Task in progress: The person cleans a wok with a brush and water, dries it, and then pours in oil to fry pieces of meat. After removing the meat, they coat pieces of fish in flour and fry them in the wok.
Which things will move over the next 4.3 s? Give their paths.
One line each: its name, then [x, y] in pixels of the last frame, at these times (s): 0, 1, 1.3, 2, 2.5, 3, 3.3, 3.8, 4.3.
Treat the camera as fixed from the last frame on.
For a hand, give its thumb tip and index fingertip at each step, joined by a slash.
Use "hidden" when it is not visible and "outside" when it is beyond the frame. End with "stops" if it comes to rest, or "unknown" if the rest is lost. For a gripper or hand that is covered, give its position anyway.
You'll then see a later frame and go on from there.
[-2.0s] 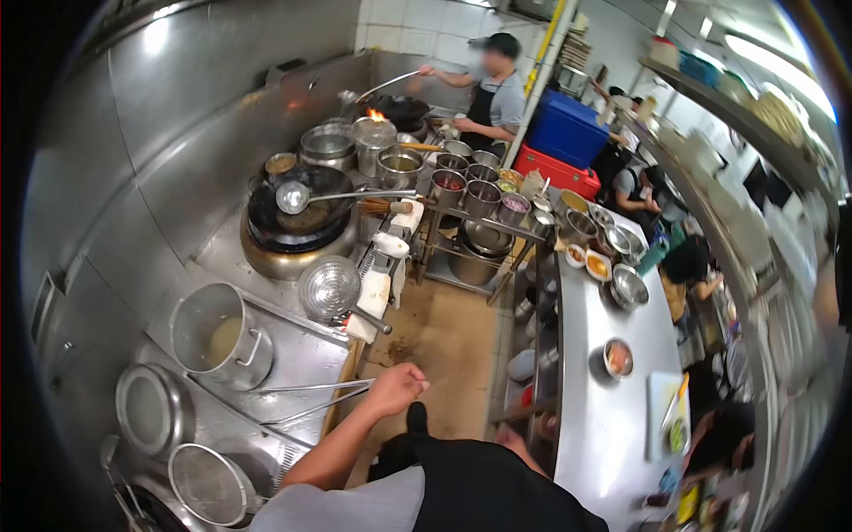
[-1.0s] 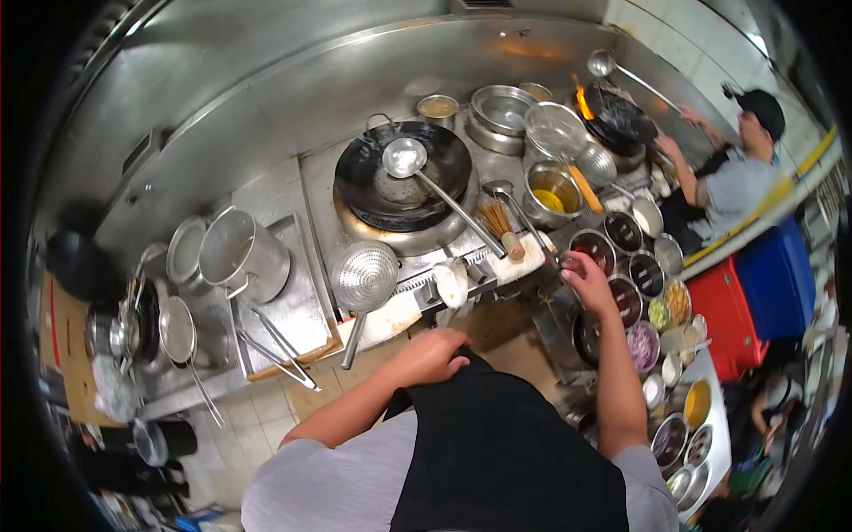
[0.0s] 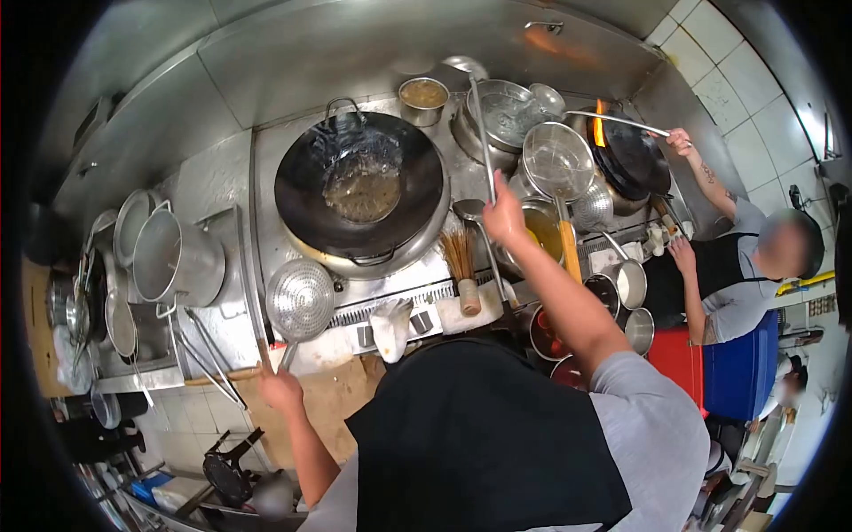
long steel ladle: [481, 126] [470, 213] [428, 291] [413, 351] [395, 228] [411, 184] [485, 217] [482, 253] [482, 253]
bamboo wok brush: [462, 270] [462, 270] [462, 270] [462, 270] [462, 270] [462, 270] [462, 270] [463, 262] [391, 215]
white cloth: [390, 330] [390, 330] [390, 330] [390, 330] [390, 330] [390, 330] [390, 330] [389, 316] [337, 372]
left hand: [279, 366]/[269, 364] [336, 343]/[321, 323] [377, 303]/[343, 272] [396, 280]/[376, 256] [392, 262]/[382, 266] [328, 335]/[333, 334] [370, 347]/[342, 331] [388, 313]/[373, 297] [300, 376]/[329, 351]
right hand: [490, 201]/[500, 170] [568, 279]/[522, 266] [537, 384]/[498, 354] [534, 447]/[503, 401] [433, 305]/[427, 282] [441, 280]/[440, 243] [483, 302]/[490, 272] [467, 285]/[472, 264] [400, 197]/[387, 184]

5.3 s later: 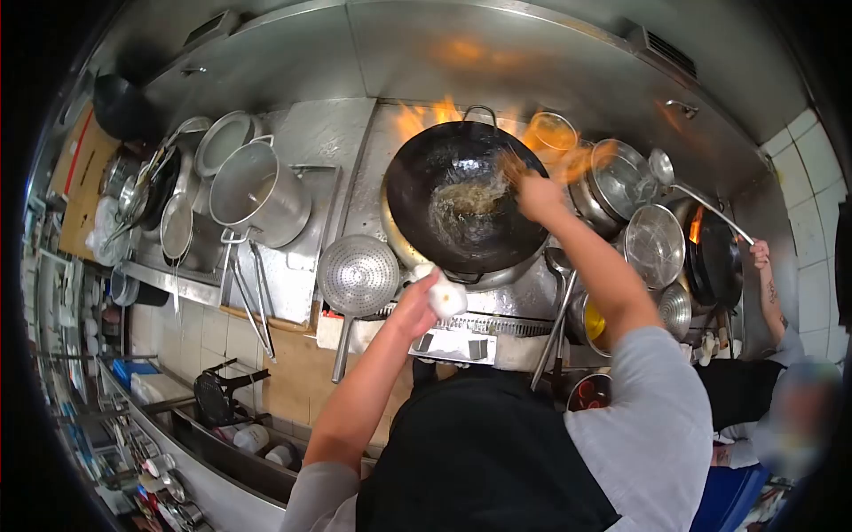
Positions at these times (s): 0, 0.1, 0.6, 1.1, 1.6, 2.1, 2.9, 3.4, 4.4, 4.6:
black wok with loop handles: [466, 197] [469, 195] [468, 194] [467, 195] [468, 206] [469, 199] [470, 221] [470, 199] stops
bamboo wok brush: [516, 173] [480, 161] [468, 149] [473, 152] [534, 261] [602, 235] [660, 194] [684, 77] [421, 228] [524, 155]
white cloth: [443, 294] [457, 286] [456, 281] [456, 282] [442, 290] [393, 253] [398, 285] [443, 279] [445, 284] [448, 285]
left hand: [438, 275]/[448, 276] [460, 267]/[462, 269] [460, 271]/[451, 266] [462, 272]/[452, 266] [447, 283]/[442, 275] [412, 257]/[403, 248] [410, 286]/[407, 274] [448, 270]/[442, 264] stops
right hand: [519, 205]/[521, 195] [485, 197]/[492, 188] [473, 187]/[478, 177] [478, 192]/[480, 180] [559, 278]/[554, 258] [613, 245]/[610, 242] [664, 222]/[659, 215] [650, 96]/[675, 94] [457, 256]/[445, 227] [533, 192]/[535, 175]

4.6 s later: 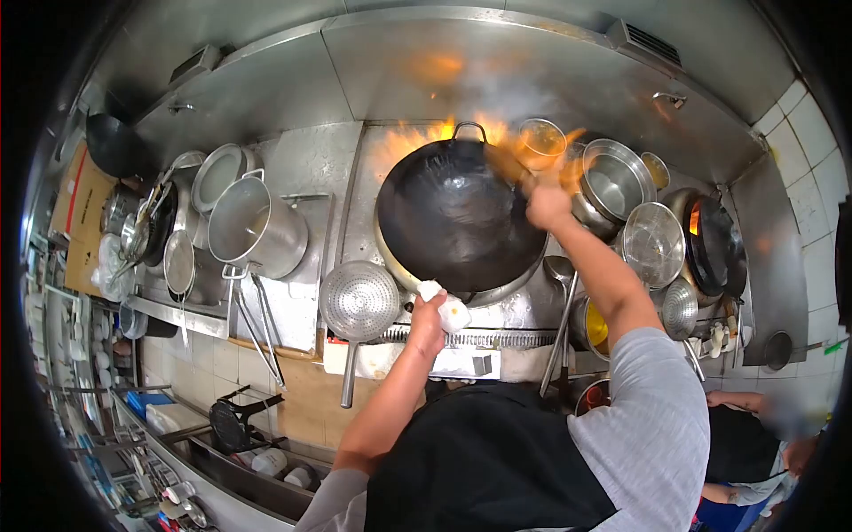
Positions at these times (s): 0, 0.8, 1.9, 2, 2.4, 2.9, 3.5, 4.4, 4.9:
bamboo wok brush: [511, 169] [548, 116] [528, 196] [542, 128] [453, 265] [411, 244] [510, 176] [622, 145] [516, 334]
white cloth: [446, 306] [444, 304] [444, 301] [444, 302] [445, 305] [448, 306] [437, 345] [446, 368] [446, 368]
left hand: [444, 292]/[440, 288] [446, 290]/[441, 286] [447, 292]/[437, 286] [447, 291]/[437, 285] [447, 294]/[436, 287] [448, 295]/[437, 290] [443, 342]/[432, 330] [415, 390]/[418, 397] [365, 401]/[368, 411]
right hand: [523, 205]/[524, 188] [522, 159]/[539, 134] [548, 222]/[536, 205] [547, 181]/[544, 158] [492, 269]/[476, 249] [444, 274]/[433, 248] [525, 202]/[520, 188] [604, 204]/[620, 181] [510, 375]/[524, 355]

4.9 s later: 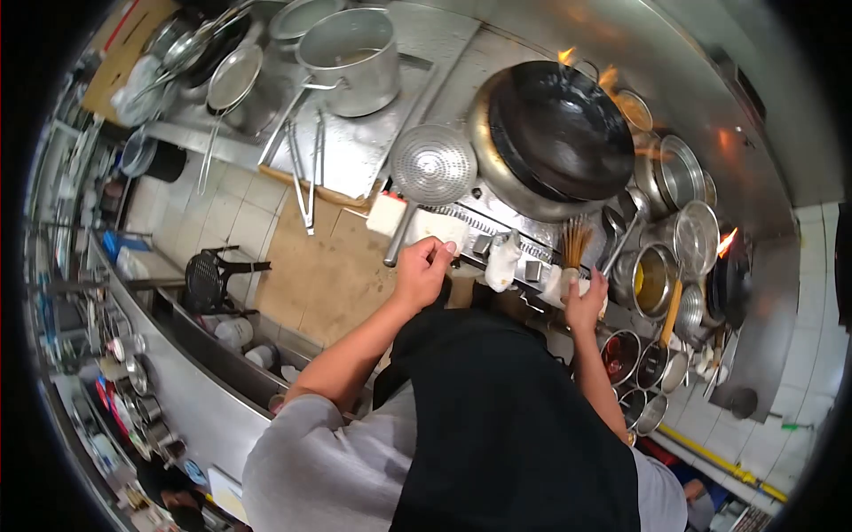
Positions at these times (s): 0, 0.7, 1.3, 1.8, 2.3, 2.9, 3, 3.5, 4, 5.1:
long steel ladle: [619, 242] [619, 242] [619, 242] [619, 242] [619, 242] [619, 242] [619, 242] [619, 242] [619, 242] [694, 277]
mesh strainer with wooden handle: [691, 253] [691, 253] [691, 253] [691, 253] [713, 233] [719, 69] [717, 55] [577, 140] [588, 137] [588, 137]
left hand: [451, 245]/[443, 261] [393, 402]/[390, 394] [370, 388]/[367, 376] [414, 343]/[419, 329] [482, 317]/[486, 302] [517, 324]/[515, 306] [509, 317]/[508, 300] [506, 280]/[509, 265] [504, 270]/[509, 256] [550, 229]/[566, 192]
right hand: [571, 284]/[589, 270] [467, 420]/[451, 397] [476, 367]/[471, 320] [707, 359]/[721, 352] [702, 302]/[702, 287] [735, 150]/[756, 135] [722, 150]/[739, 132] [568, 199]/[561, 194] [582, 306]/[584, 302] [666, 319]/[679, 311]

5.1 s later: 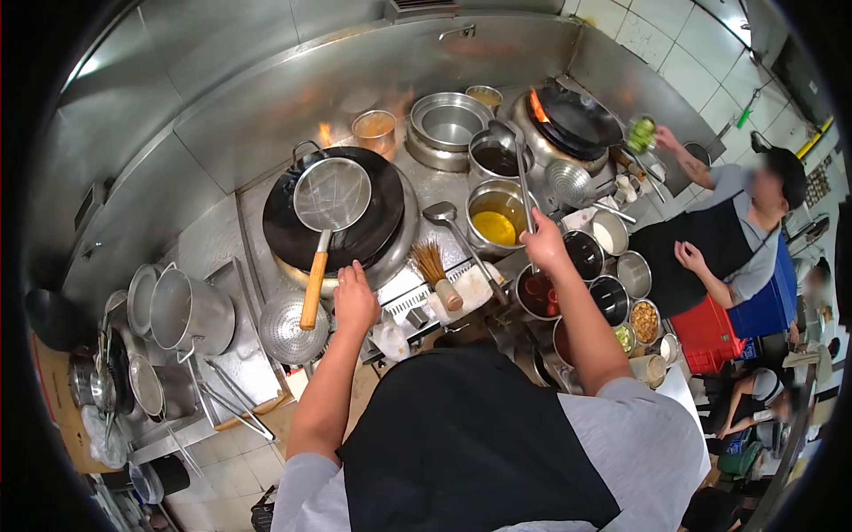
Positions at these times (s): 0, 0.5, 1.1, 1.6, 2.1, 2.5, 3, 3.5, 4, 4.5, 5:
long steel ladle: [522, 173] [532, 172] [499, 150] [397, 186] [449, 207] [354, 215] [289, 475] [364, 472] [387, 400] hidden hidden
left hand: [374, 295]/[354, 263] [304, 297]/[279, 283] [336, 291]/[335, 293] [339, 297]/[341, 296] [330, 310]/[324, 308] [383, 369]/[371, 361] [353, 483]/[357, 475] [364, 475]/[360, 474] [381, 408]/[383, 407] [419, 370]/[417, 371] [430, 389]/[431, 398]
right hand: [523, 235]/[529, 215] [566, 171]/[558, 173] [552, 149]/[531, 159] [433, 247]/[425, 216] [468, 248]/[469, 227] [432, 322]/[409, 283] [373, 499]/[336, 486] [414, 387]/[424, 387] [419, 350]/[412, 346] [408, 375]/[405, 389] [411, 371]/[416, 382]

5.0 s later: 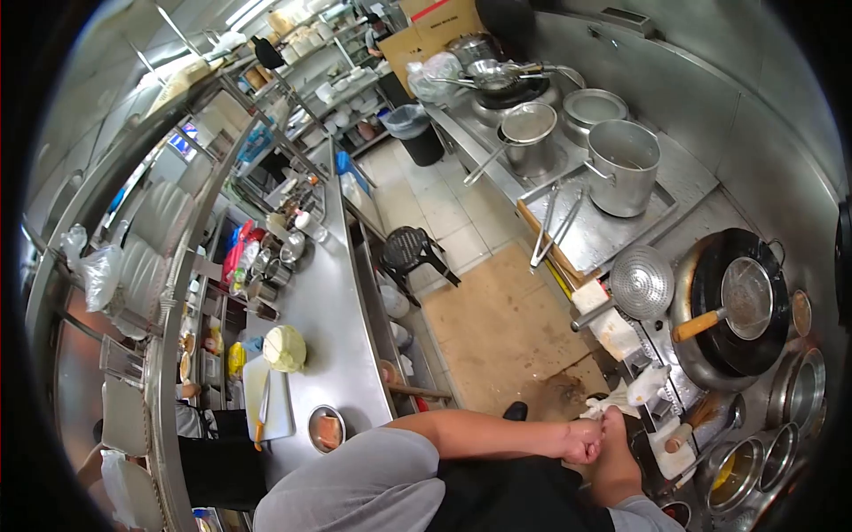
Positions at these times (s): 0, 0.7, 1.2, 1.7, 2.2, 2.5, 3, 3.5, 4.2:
long steel ladle: hidden [449, 316] [561, 202] [755, 495] [769, 485] hidden hidden [767, 355] [764, 487]
left hand: [606, 434]/[600, 436] [456, 378]/[451, 383] [489, 400]/[502, 367] [539, 415]/[556, 400] [616, 414]/[631, 396] [620, 411]/[633, 394] [627, 360]/[639, 345] [612, 370]/[623, 354] [632, 337]/[636, 324]
right hand: [601, 406]/[590, 411] [534, 415]/[544, 409] [506, 316]/[534, 281] [707, 518]/[734, 513] unknown

